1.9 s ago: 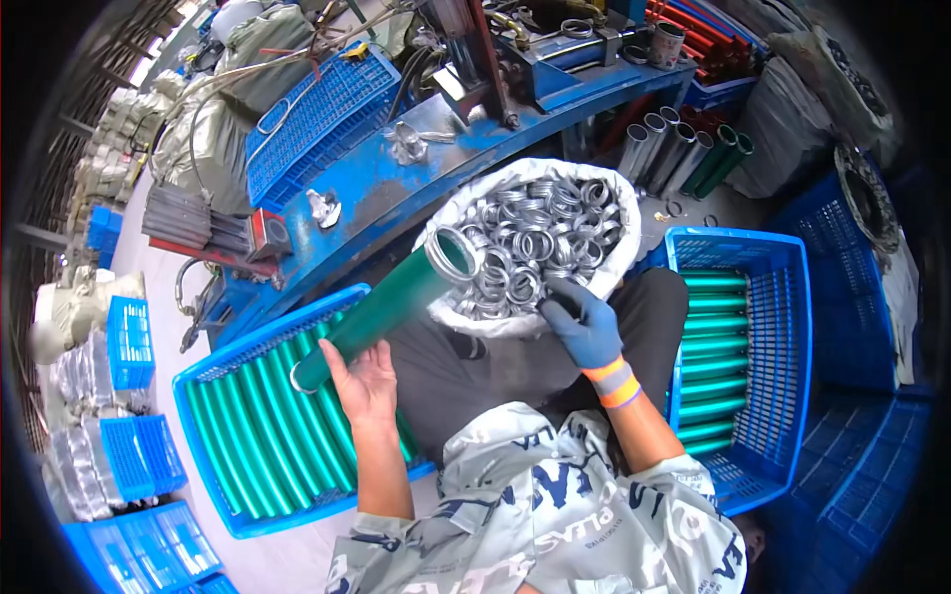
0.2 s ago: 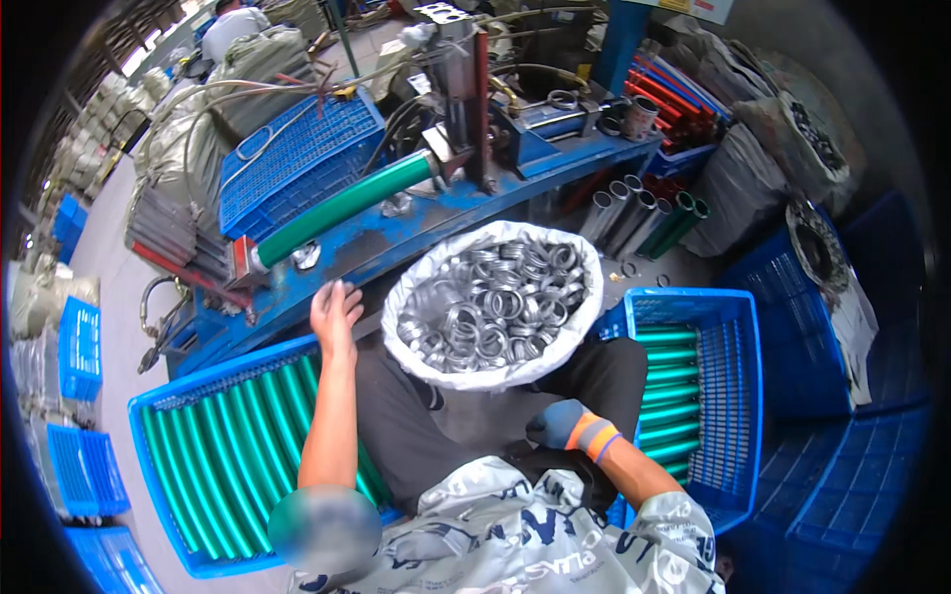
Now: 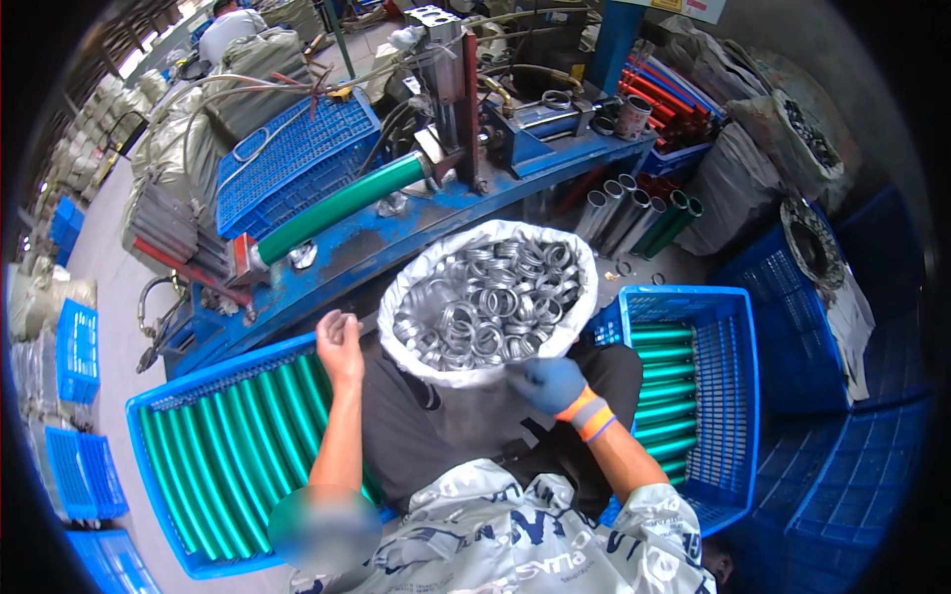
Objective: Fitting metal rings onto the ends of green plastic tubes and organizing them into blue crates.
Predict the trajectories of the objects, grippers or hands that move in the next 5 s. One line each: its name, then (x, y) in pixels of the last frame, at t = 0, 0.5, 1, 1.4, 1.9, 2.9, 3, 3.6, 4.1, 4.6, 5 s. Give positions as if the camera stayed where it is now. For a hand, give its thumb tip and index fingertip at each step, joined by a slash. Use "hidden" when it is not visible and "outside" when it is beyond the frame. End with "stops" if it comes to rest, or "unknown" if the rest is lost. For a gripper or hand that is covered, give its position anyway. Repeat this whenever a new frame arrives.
green tube with metal end rings: (340, 205) (340, 205) (340, 205) (340, 205) (340, 205) (345, 198) (349, 197) (342, 201) (342, 203) (429, 300) (445, 358)
left hand: (352, 317)/(339, 310) (370, 402)/(345, 394) (400, 420)/(389, 419) (376, 364)/(368, 366) (370, 360)/(365, 364) (355, 219)/(338, 181) (356, 217)/(342, 178) (361, 215)/(347, 179) (352, 215)/(348, 186) (481, 338)/(454, 289) (414, 345)/(380, 286)
right hand: (517, 382)/(521, 367) (515, 305)/(523, 279) (520, 312)/(528, 292) (495, 305)/(509, 288) (496, 307)/(501, 271) (481, 285)/(481, 268) (484, 280)/(484, 263) (486, 273)/(486, 257) (481, 284)/(478, 270) (442, 402)/(427, 335) (467, 412)/(480, 367)

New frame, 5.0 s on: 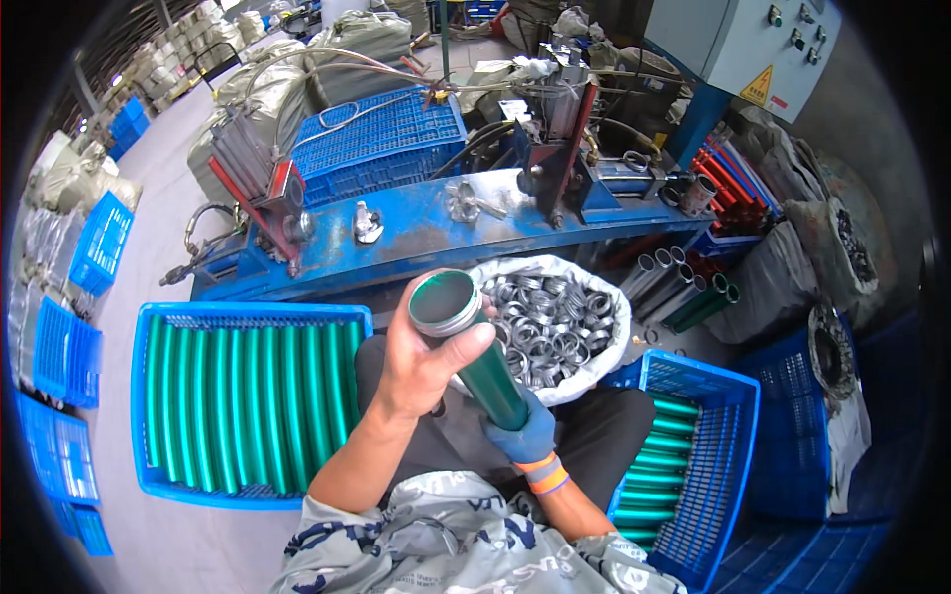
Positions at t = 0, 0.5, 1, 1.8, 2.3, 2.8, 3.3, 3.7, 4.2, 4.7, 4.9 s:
green tube with metal end rings: (481, 364) (482, 377) (478, 410) (504, 399) (504, 409) (499, 388) (684, 556) (620, 558) (642, 531) hidden hidden
left hand: (485, 335)/(465, 277) (420, 320)/(431, 329) (471, 367)/(483, 303) (537, 521)/(552, 483) (489, 398)/(452, 349) (364, 300)/(361, 293) (394, 323)/(383, 309) (424, 352)/(416, 335) (423, 360)/(417, 348) (244, 366)/(220, 355) (175, 391)/(151, 389)
right hand: (485, 419)/(508, 382) (505, 432)/(527, 393) (519, 496)/(464, 476) (506, 443)/(485, 393) (493, 454)/(492, 397) (550, 464)/(561, 402) (661, 542)/(660, 548) (603, 536)/(598, 546) (679, 444)/(684, 439) (531, 377)/(536, 369) (530, 376)/(535, 372)

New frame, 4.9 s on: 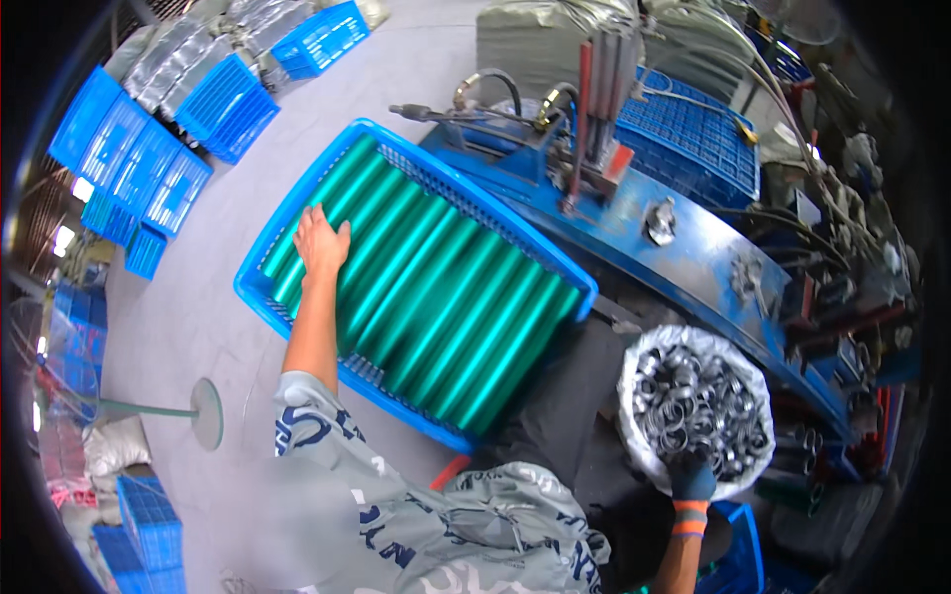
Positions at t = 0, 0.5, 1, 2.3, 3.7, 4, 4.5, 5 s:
green tube: (316, 205) (315, 207) (371, 220) (668, 462) (632, 466) (626, 469) (627, 471) (620, 473)
threaded metal ring: hidden hidden hidden (720, 478) (688, 480) (684, 486) (684, 493) (678, 491)
left hand: (348, 223)/(318, 204) (349, 215)/(306, 201) (380, 239)/(349, 215) (609, 447)/(645, 422) (581, 457)/(617, 433) (577, 458)/(616, 436) stops
right hand: (679, 461)/(683, 460) (678, 466)/(686, 466) (685, 467)/(725, 455) (718, 500)/(723, 480) (670, 505)/(701, 460) (665, 511)/(694, 464) (659, 517)/(704, 472) (654, 515)/(693, 472)

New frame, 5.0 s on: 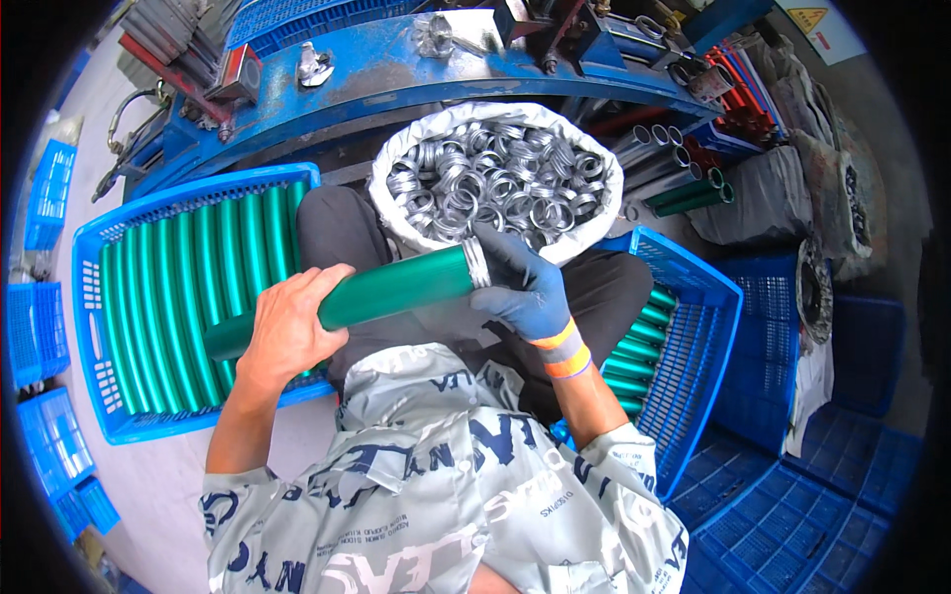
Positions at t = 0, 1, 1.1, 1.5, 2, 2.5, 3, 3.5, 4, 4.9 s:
green tube: (349, 300) (282, 196) (301, 181) (331, 247) (329, 284) (315, 226) (342, 243) (350, 205) (424, 269) (316, 298)
threaded metal ring: (475, 263) (223, 53) (184, 57) (201, 125) (200, 185) (219, 119) (301, 148) (347, 130) (528, 200) (486, 250)
left hand: (333, 324)/(347, 275) (354, 267)/(340, 205) (327, 204)/(344, 160) (179, 125)/(233, 76) (185, 193)/(221, 143) (318, 265)/(349, 166) (400, 283)/(379, 235) (404, 254)/(352, 208) (415, 311)/(394, 245) (396, 372)/(394, 287)
right hand: (470, 308)/(478, 231) (463, 259)/(474, 197) (420, 337)/(415, 246) (430, 358)/(440, 297) (443, 393)/(437, 350) (424, 349)/(410, 308) (470, 224)/(475, 210) (480, 226)/(508, 171) (491, 231)/(514, 149) (536, 270)/(468, 206)

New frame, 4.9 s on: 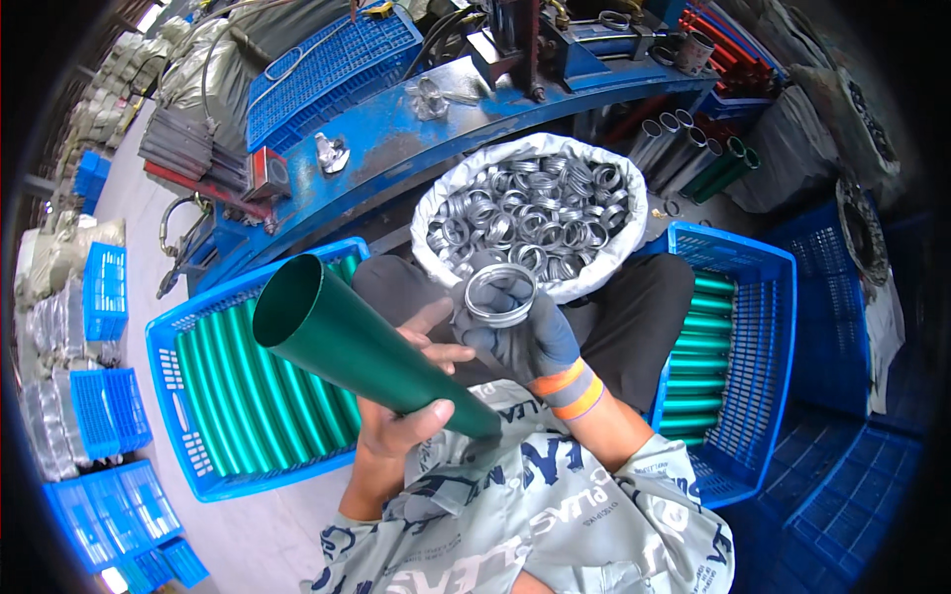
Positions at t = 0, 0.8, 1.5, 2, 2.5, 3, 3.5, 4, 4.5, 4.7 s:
green tube: (371, 356) (391, 343) (412, 326) (411, 323) (406, 331) (393, 299) (423, 347) (430, 316) (403, 310) (402, 317)
threaded metal ring: (501, 294) (491, 287) (643, 220) (694, 198) hidden hidden hidden hidden hidden hidden
threaded metal ring: hidden hidden hidden hidden (530, 257) (543, 262) (518, 291) (471, 246) (307, 251) (305, 262)
left hand: (444, 404)/(430, 339) (436, 382)/(417, 319) (379, 299)/(385, 290) (378, 299)/(384, 290) (376, 305)/(380, 293) (416, 335)/(395, 297) (426, 368)/(425, 320) (440, 356)/(423, 308) (242, 262)/(293, 202) (276, 260)/(301, 218)
right hand: (543, 302)/(483, 259) (529, 292)/(491, 245) (699, 192)/(727, 185) (578, 223)/(575, 204) (551, 254)/(549, 248) (581, 271)/(528, 247) (529, 339)/(514, 254) (540, 360)/(501, 222) (487, 380)/(477, 326) (491, 385)/(478, 336)

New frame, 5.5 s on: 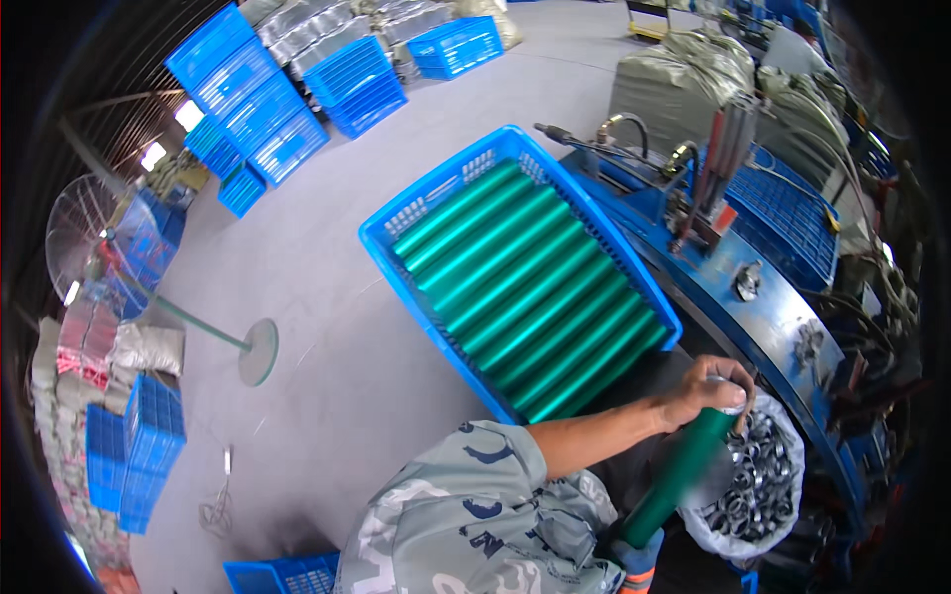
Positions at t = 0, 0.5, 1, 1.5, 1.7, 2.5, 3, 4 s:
green tube: (679, 475) (671, 470) (711, 454) (686, 421) (685, 422) (694, 428) (697, 432) (768, 377)
threaded metal ring: (728, 398) (721, 396) (749, 394) (670, 289) (646, 302) (645, 347) (637, 335) (719, 298)
threaded metal ring: hidden hidden hidden hidden (764, 506) (763, 530) (750, 510) (804, 445)
left hand: (741, 400)/(751, 402) (715, 385)/(741, 391) (703, 505)/(716, 479) (697, 415)/(699, 405) (674, 369)/(684, 381) (667, 382)/(681, 388) (673, 398)/(686, 401) (761, 362)/(763, 361)
right hand: (614, 548)/(625, 526) (603, 549)/(613, 519) (730, 493)/(760, 476) (745, 497)/(756, 492) (758, 507)/(755, 501) (772, 556)/(785, 515) (738, 523)/(767, 498) (748, 518)/(757, 507)

